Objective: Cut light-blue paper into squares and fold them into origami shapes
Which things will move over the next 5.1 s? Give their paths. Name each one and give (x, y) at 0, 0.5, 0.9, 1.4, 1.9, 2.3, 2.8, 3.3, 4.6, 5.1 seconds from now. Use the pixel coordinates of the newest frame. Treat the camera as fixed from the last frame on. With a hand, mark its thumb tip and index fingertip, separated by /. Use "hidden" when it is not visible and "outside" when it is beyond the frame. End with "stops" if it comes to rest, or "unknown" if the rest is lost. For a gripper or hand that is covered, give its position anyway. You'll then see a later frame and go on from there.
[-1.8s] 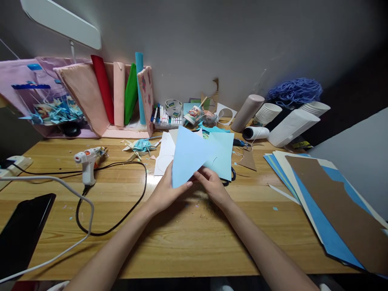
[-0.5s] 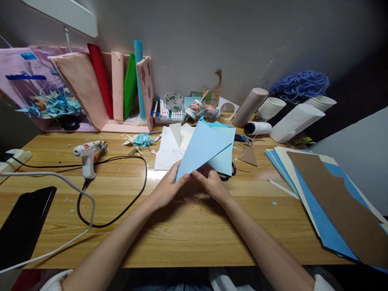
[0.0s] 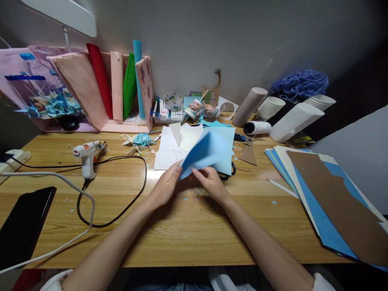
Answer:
light-blue square paper sheet: (203, 154) (185, 160) (164, 151) (186, 184) (189, 171) (188, 169) (179, 177) (175, 172) stops
left hand: (182, 166)/(189, 164) (166, 158)/(168, 156) (158, 154)/(158, 153) (167, 183)/(160, 148) (154, 172)/(169, 176) (167, 190)/(173, 183) (161, 181)/(163, 178) (175, 191)/(183, 176) (185, 205)/(186, 178) (184, 200)/(186, 177)
right hand: (191, 170)/(190, 177) (188, 188)/(182, 186) (208, 158)/(227, 134) (207, 181)/(202, 180) (209, 174)/(210, 180) (210, 171)/(214, 181) (204, 175)/(207, 183) (198, 168)/(199, 166) (202, 166)/(198, 166) (202, 166)/(198, 165)

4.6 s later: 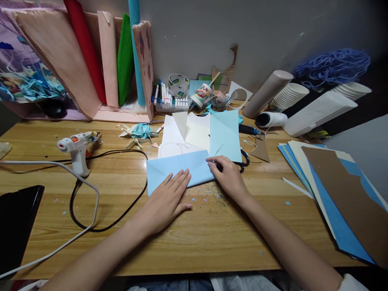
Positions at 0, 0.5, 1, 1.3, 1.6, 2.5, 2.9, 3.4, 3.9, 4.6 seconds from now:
light-blue square paper sheet: (180, 171) (180, 171) (180, 171) (180, 170) (183, 170) (195, 193) (189, 207) (188, 208) (185, 209) (185, 214)
right hand: (211, 163)/(206, 162) (211, 162)/(206, 161) (211, 162)/(206, 160) (211, 162)/(206, 160) (211, 162)/(205, 160) (198, 166)/(194, 163) (189, 181)/(188, 175) (187, 181)/(186, 176) (188, 178)/(186, 179) (198, 166)/(198, 156)

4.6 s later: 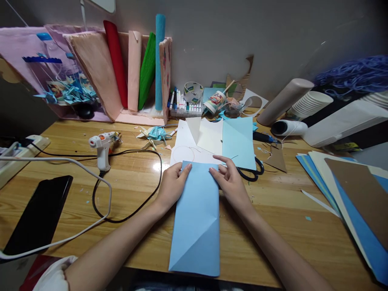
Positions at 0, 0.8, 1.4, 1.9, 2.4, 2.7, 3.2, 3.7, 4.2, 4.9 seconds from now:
light-blue square paper sheet: (196, 215) (197, 221) (197, 222) (195, 221) (195, 218) (195, 217) (197, 216) (198, 216) (194, 216) (198, 204)
left hand: (191, 165)/(186, 178) (195, 169)/(190, 181) (196, 169)/(192, 180) (195, 168)/(189, 180) (193, 168)/(187, 181) (192, 168)/(186, 180) (191, 165)/(188, 177) (190, 165)/(188, 176) (190, 166)/(185, 179) (195, 172)/(193, 180)
right hand: (211, 169)/(211, 159) (210, 168)/(212, 174) (209, 168)/(212, 174) (209, 168)/(209, 168) (211, 167)/(210, 174) (214, 165)/(213, 176) (209, 169)/(207, 177) (210, 167)/(210, 178) (214, 165)/(218, 180) (212, 169)/(211, 177)

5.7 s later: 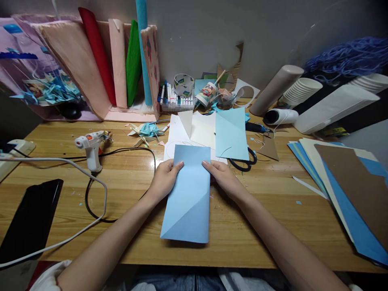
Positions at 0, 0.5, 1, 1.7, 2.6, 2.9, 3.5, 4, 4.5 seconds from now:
light-blue square paper sheet: (189, 193) (194, 186) (188, 178) (198, 190) (181, 178) (183, 176) (192, 176) (193, 179) (189, 173)
left hand: (184, 162)/(182, 171) (194, 173)/(195, 173) (189, 165)/(188, 166) (180, 154)/(175, 145) (167, 150)/(163, 153) (164, 150)/(164, 152) (176, 157)/(175, 158) (174, 154)/(169, 159) (168, 149)/(164, 153)
right hand: (202, 162)/(206, 173) (207, 158)/(209, 169) (202, 162)/(203, 170) (195, 162)/(197, 170) (208, 167)/(213, 174) (221, 162)/(223, 166) (197, 156)/(194, 158) (184, 157)/(183, 158) (222, 161)/(224, 162)

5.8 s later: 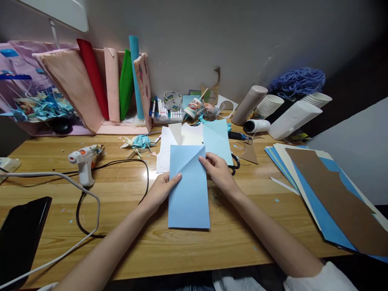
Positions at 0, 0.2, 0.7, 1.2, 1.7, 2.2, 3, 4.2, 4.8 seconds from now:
light-blue square paper sheet: (189, 186) (192, 198) (190, 201) (194, 205) (194, 206) (193, 204) (193, 204) (189, 208) (197, 211)
left hand: (182, 172)/(184, 178) (186, 176)/(187, 175) (184, 176)/(184, 174) (189, 181)/(189, 179) (188, 180)/(188, 178) (188, 179)/(188, 176) (188, 179)/(188, 176) (185, 177)/(184, 173) (184, 184)/(186, 173)
right hand: (199, 155)/(200, 158) (198, 164)/(200, 172) (195, 168)/(197, 162) (199, 163)/(202, 165) (199, 164)/(199, 165) (200, 163)/(201, 166) (200, 163)/(202, 160) (195, 166)/(196, 168) (198, 166)/(199, 167)

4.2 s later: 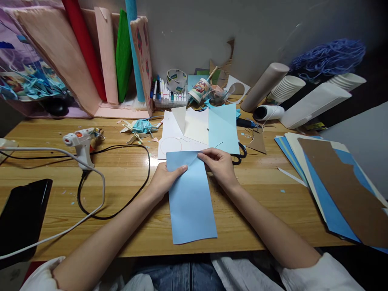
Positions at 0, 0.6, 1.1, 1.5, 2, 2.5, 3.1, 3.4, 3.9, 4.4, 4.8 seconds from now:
light-blue square paper sheet: (190, 196) (199, 199) (200, 205) (197, 206) (190, 199) (182, 193) (179, 209) (179, 210) (179, 211) (193, 185) (215, 165)
left hand: (188, 165)/(187, 161) (187, 171)/(188, 161) (184, 166)/(181, 170) (175, 151)/(171, 169) (186, 164)/(184, 160) (176, 155)/(175, 167) (185, 164)/(190, 170) (185, 164)/(190, 170) (184, 162)/(175, 173) (184, 170)/(174, 175) (187, 171)/(183, 182)
right hand: (199, 153)/(200, 155) (202, 153)/(202, 155) (199, 156)/(199, 157) (199, 155)/(200, 157) (199, 154)/(201, 157) (199, 155)/(201, 157) (187, 159)/(182, 161) (187, 160)/(181, 160) (188, 161)/(183, 161) (209, 144)/(204, 145) (236, 131)/(232, 131)

